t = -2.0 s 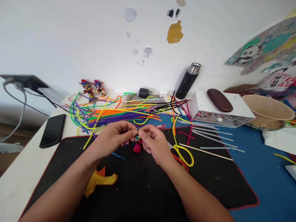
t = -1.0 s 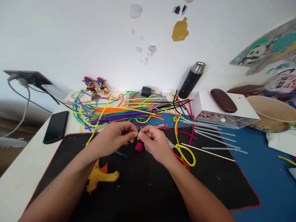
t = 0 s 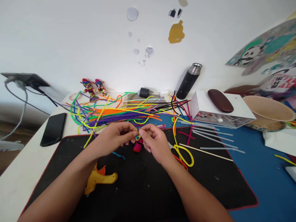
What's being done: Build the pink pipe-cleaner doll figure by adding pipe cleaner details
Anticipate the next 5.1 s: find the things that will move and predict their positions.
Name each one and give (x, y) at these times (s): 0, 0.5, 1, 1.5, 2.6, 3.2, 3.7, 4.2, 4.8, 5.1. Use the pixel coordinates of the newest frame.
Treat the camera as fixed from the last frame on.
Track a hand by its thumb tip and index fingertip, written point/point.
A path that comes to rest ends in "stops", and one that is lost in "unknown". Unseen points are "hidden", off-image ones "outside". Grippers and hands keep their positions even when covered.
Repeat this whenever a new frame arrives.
left hand: (141, 134)/(137, 138) (139, 129)/(136, 134) (139, 131)/(136, 136) (141, 132)/(137, 137) (139, 134)/(139, 132) (139, 134)/(138, 134) (139, 135)/(138, 135) (140, 134)/(138, 133) (140, 134)/(134, 139) (139, 133)/(132, 138)
right hand: (139, 129)/(141, 133) (137, 131)/(140, 135) (137, 132)/(138, 134) (138, 132)/(140, 135) (139, 132)/(140, 136) (138, 133)/(140, 136) (137, 135)/(139, 137) (138, 133)/(140, 137) (138, 134)/(138, 137) (138, 135)/(137, 138)

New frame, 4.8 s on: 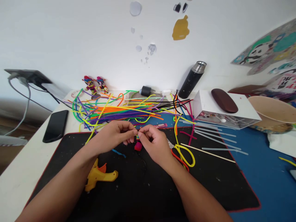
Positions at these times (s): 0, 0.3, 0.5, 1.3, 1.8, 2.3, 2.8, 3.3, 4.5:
small yellow and black pipe-cleaner piece: (138, 133) (137, 133) (138, 133) (141, 133) (137, 129) (137, 130) (137, 131) (134, 136) (132, 139)
left hand: (141, 133)/(135, 138) (141, 132)/(133, 137) (142, 134)/(135, 138) (140, 135)/(141, 140) (139, 127)/(134, 133) (140, 128)/(135, 134) (140, 132)/(133, 137) (136, 132)/(128, 139) (136, 138)/(128, 144)
right hand: (139, 133)/(140, 136) (139, 134)/(138, 136) (140, 135)/(140, 137) (142, 135)/(144, 137) (140, 132)/(140, 132) (140, 134)/(139, 134) (139, 135)/(137, 137) (136, 138)/(135, 140) (131, 140)/(135, 143)

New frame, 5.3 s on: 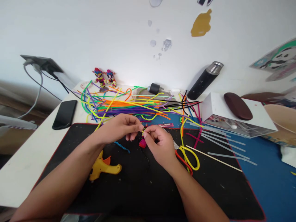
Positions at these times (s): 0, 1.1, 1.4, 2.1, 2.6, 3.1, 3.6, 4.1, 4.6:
left hand: (147, 128)/(139, 135) (142, 134)/(137, 139) (145, 133)/(137, 139) (149, 134)/(143, 136) (149, 133)/(142, 133) (150, 132)/(143, 134) (148, 130)/(142, 133) (146, 127)/(143, 129) (144, 128)/(143, 130)
right hand: (145, 133)/(145, 136) (143, 131)/(144, 136) (143, 132)/(144, 137) (147, 128)/(149, 133) stops

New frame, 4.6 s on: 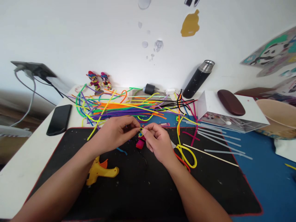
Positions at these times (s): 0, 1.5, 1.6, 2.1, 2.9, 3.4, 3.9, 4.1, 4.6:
small yellow and black pipe-cleaner piece: (141, 129) (141, 130) (140, 129) (139, 130) (135, 136) (136, 135) stops
left hand: (139, 129)/(138, 131) (141, 128)/(139, 131) (140, 127)/(140, 130) (139, 128)/(138, 131) (137, 136)/(133, 138) (138, 136)/(134, 137) (140, 133)/(137, 133) (140, 132)/(137, 133) (138, 138)/(139, 132)
right hand: (141, 129)/(144, 134) (140, 130)/(144, 135) (140, 130)/(143, 135) (140, 130)/(142, 136) (135, 137)/(139, 141) (136, 136)/(140, 140) stops

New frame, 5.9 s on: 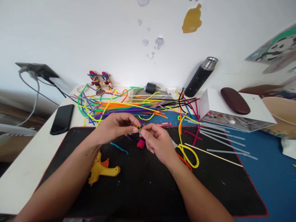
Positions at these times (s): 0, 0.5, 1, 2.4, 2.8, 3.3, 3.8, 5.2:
left hand: (140, 130)/(139, 127) (142, 133)/(142, 130) (142, 131)/(140, 127) (141, 130)/(137, 133) (141, 131)/(139, 134) (141, 133)/(138, 136) (143, 128)/(139, 132) (144, 131)/(138, 134)

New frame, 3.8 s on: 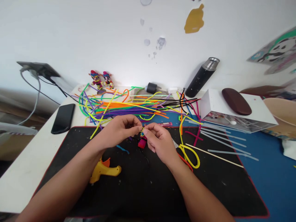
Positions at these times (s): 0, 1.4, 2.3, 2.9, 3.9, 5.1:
left hand: (144, 128)/(140, 132) (146, 131)/(140, 134) (144, 131)/(139, 135) (144, 132)/(140, 135) (142, 134)/(138, 137) (147, 131)/(142, 132)

